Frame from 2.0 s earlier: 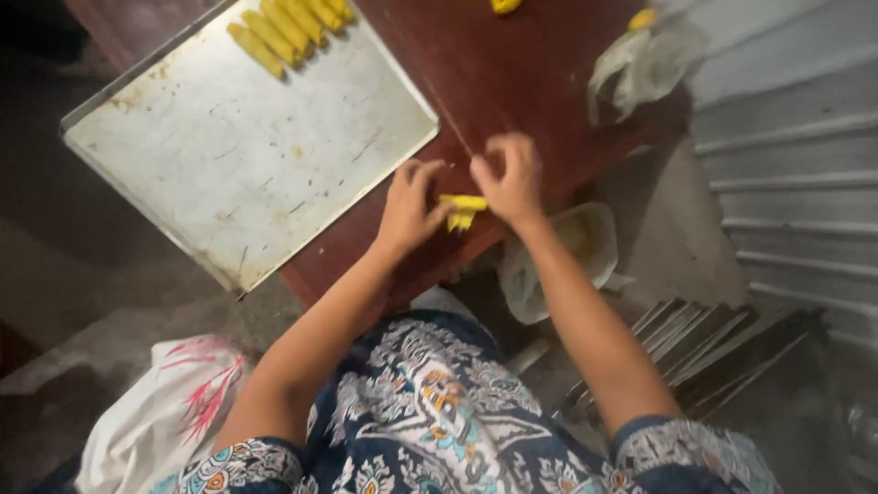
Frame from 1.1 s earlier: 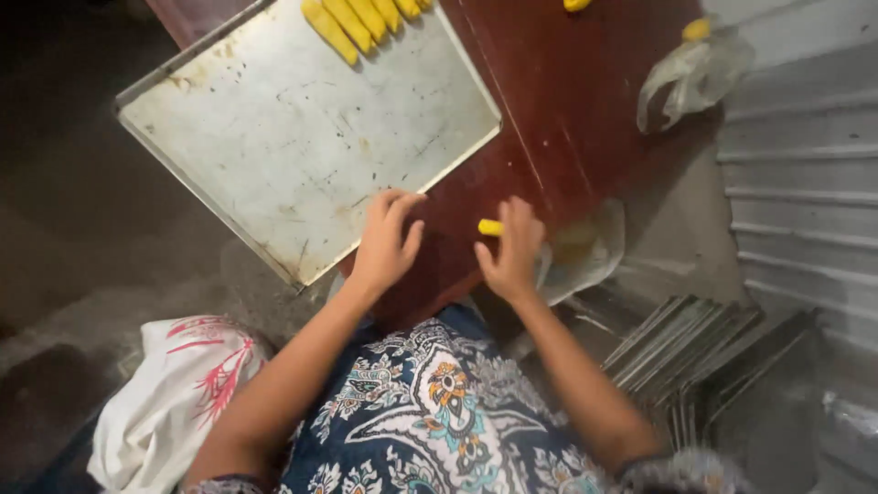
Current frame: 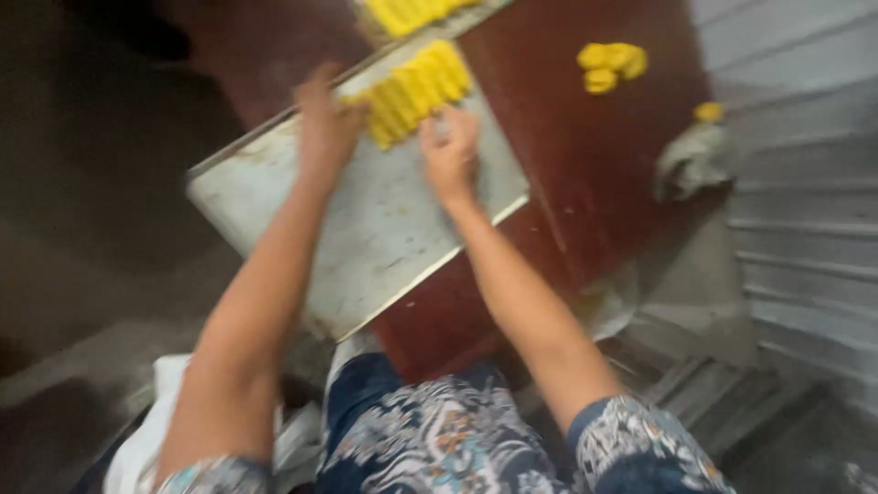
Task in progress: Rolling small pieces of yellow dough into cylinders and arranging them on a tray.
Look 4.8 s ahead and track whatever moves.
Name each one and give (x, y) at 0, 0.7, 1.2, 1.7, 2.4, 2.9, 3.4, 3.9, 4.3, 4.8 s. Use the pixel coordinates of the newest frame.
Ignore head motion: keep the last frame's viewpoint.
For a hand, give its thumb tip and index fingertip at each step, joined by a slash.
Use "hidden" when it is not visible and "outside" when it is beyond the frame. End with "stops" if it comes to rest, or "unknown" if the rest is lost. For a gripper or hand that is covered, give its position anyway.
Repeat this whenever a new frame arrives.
yellow dough piece: (368, 117) (380, 103) stops
yellow dough piece: hidden (588, 180) hidden hidden (555, 277) (573, 254) (585, 259) (566, 270) (572, 268) (553, 285)
left hand: (363, 105)/(333, 66) (476, 269)/(485, 254) (486, 296)/(496, 280) (481, 310)/(494, 290) (476, 309)/(489, 292) (542, 293)/(551, 263) (553, 246)/(560, 213) (544, 247)/(540, 234) (544, 255)/(549, 227) (457, 300)/(450, 277)
right hand: (429, 123)/(440, 109) (533, 110)/(535, 99) unknown

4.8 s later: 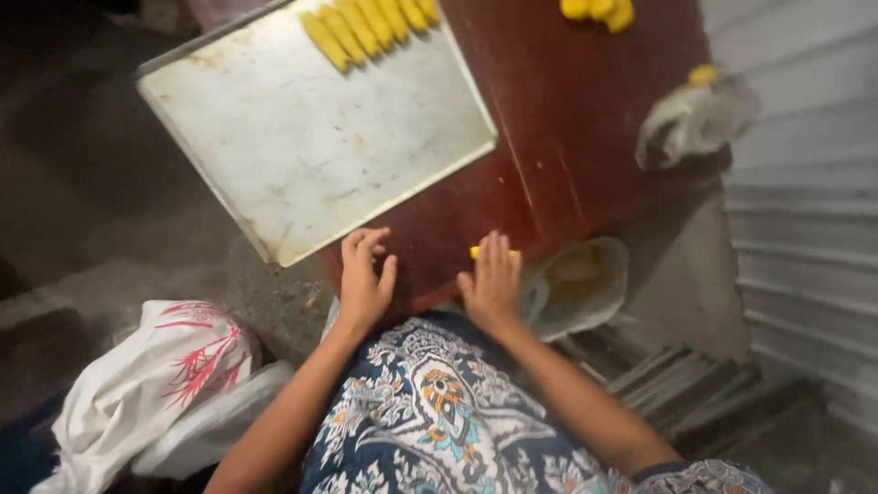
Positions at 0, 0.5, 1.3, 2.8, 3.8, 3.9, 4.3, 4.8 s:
yellow dough piece: (491, 254) (479, 234) (313, 72) (302, 47) stops
yellow dough piece: hidden hidden hidden (506, 97) (489, 178) (488, 183) (481, 216) (508, 215)
yellow dough piece: hidden hidden hidden (530, 192) (427, 216) stops
left hand: (392, 259)/(384, 233) (375, 232)/(373, 205) (299, 57)/(291, 33) (424, 207)/(430, 189) (419, 240)/(436, 201) (410, 238)/(419, 200) (399, 247)/(406, 214) (484, 273)/(498, 242)
right hand: (460, 268)/(488, 230) (461, 251)/(485, 214) (322, 90)/(332, 76) (522, 199)/(543, 179) (473, 166)/(500, 130) (475, 161)/(497, 128) (472, 159)/(497, 125) (505, 271)/(507, 240)

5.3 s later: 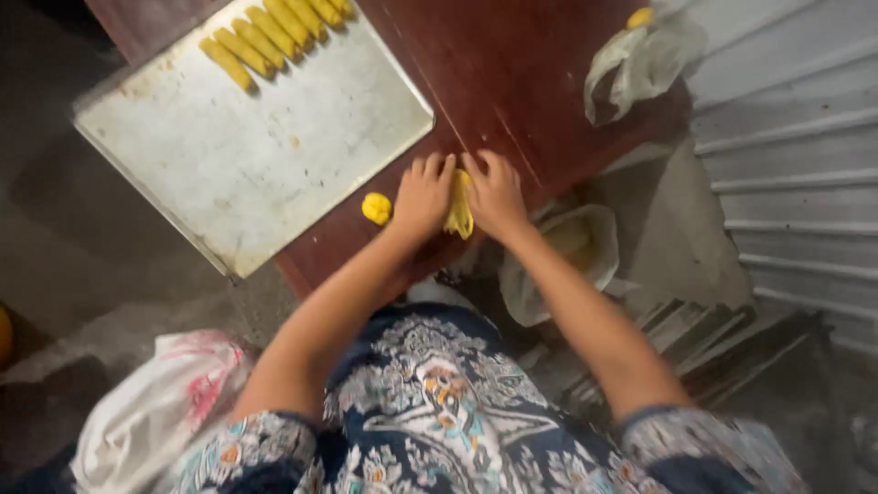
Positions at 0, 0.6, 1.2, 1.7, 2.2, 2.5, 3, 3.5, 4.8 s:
yellow dough piece: (460, 203) (459, 188) (434, 203) (443, 153) (344, 209) (243, 152) (194, 86) (187, 60) (187, 60)
yellow dough piece: (376, 207) (376, 207) (376, 207) (376, 207) (376, 207) (376, 207) (376, 207) (376, 207) (411, 215)
left hand: (446, 188)/(449, 152) (441, 181)/(437, 169) (396, 206)/(388, 175) (330, 221)/(320, 195) (313, 173)/(327, 162) (222, 136)/(230, 126) (183, 66)/(165, 49) (165, 68)/(117, 35) (238, 199)/(216, 172)
right hand: (467, 187)/(464, 158) (456, 196)/(465, 172) (419, 203)/(441, 162) (442, 112)/(471, 84) (327, 163)/(344, 121) (246, 164)/(250, 143) (207, 102)/(219, 92) (310, 136)/(313, 117) (366, 146)/(380, 106)

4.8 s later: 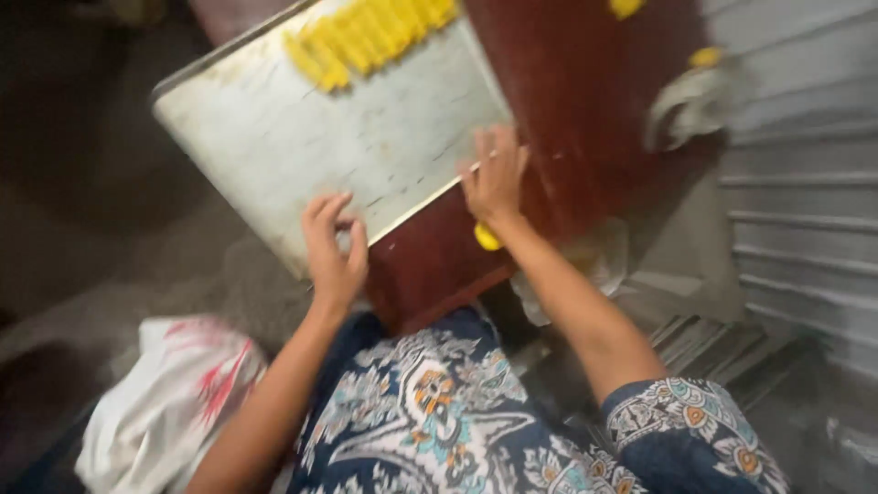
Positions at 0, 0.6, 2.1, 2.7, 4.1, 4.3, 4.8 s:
yellow dough piece: (487, 235) (492, 229) (500, 252) (495, 274) (292, 81) (281, 69) (293, 54)
left hand: (357, 216)/(346, 189) (486, 290)/(495, 258) (486, 250)/(488, 238) (448, 260)/(438, 234) (273, 69)/(258, 53) (268, 49)/(254, 34) (282, 148)/(240, 112)
right hand: (461, 167)/(482, 131) (508, 283)/(500, 253) (503, 252)/(508, 233) (462, 295)/(482, 249) (302, 104)/(310, 86) (288, 93)/(300, 80) (625, 5)/outside

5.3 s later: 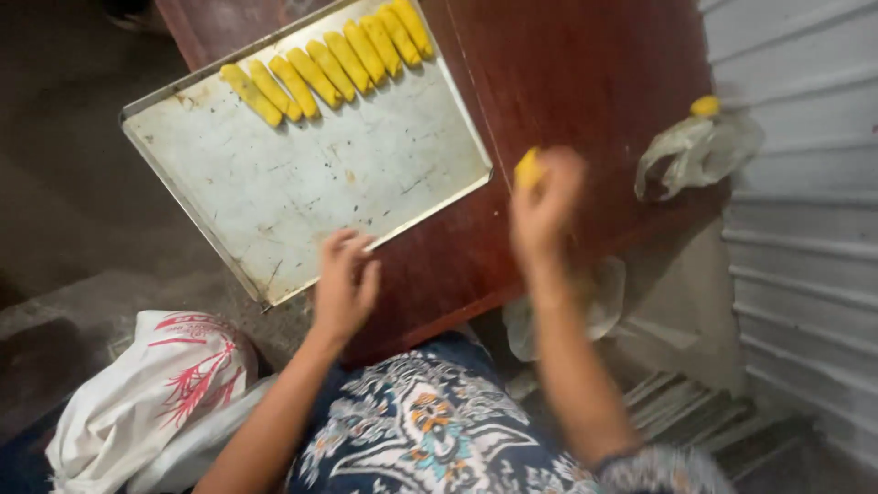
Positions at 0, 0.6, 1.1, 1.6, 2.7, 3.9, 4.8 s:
yellow dough piece: (528, 169) (458, 262) (475, 256) hidden (445, 282) (449, 292) hidden
left hand: (372, 264)/(369, 241) (389, 281)/(400, 263) (386, 282)/(397, 262) (390, 285)/(401, 266) (398, 302)/(412, 280) (440, 270)/(440, 257) (387, 290)/(382, 259)
right hand: (529, 170)/(540, 161) (467, 272)/(478, 258) (462, 257)/(483, 246) (438, 230)/(469, 200) (472, 250)/(489, 227) (457, 276)/(469, 260) (406, 306)/(431, 268)

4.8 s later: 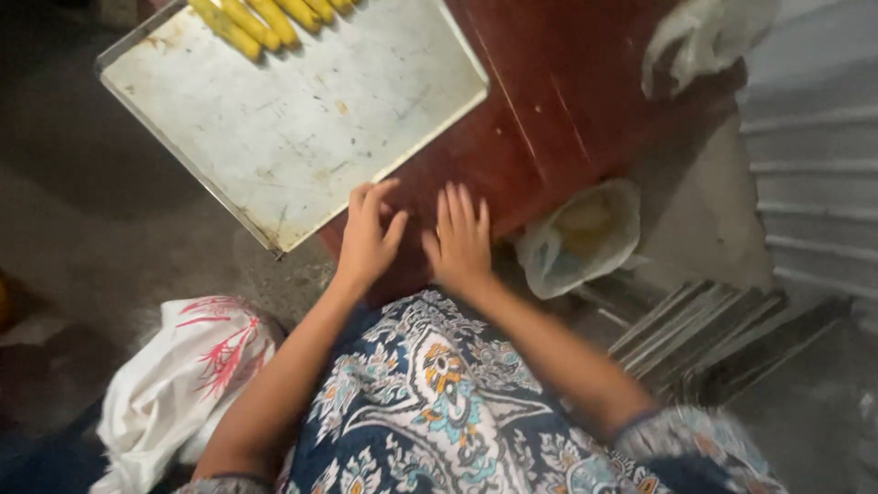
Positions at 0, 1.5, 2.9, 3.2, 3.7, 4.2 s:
yellow dough piece: hidden (215, 68) (214, 38) stops
yellow dough piece: outside outside outside (741, 34) (574, 133) (492, 172)
left hand: (402, 216)/(393, 183) (200, 43)/(200, 32) (350, 181)/(333, 156) (357, 187)/(346, 163) (360, 215)/(351, 193) (387, 204)/(386, 182)
right hand: (424, 236)/(444, 193) (275, 139)/(270, 105) (602, 12)/outside (756, 17)/(750, 7) (572, 143)/(587, 104) (488, 185)/(498, 156)

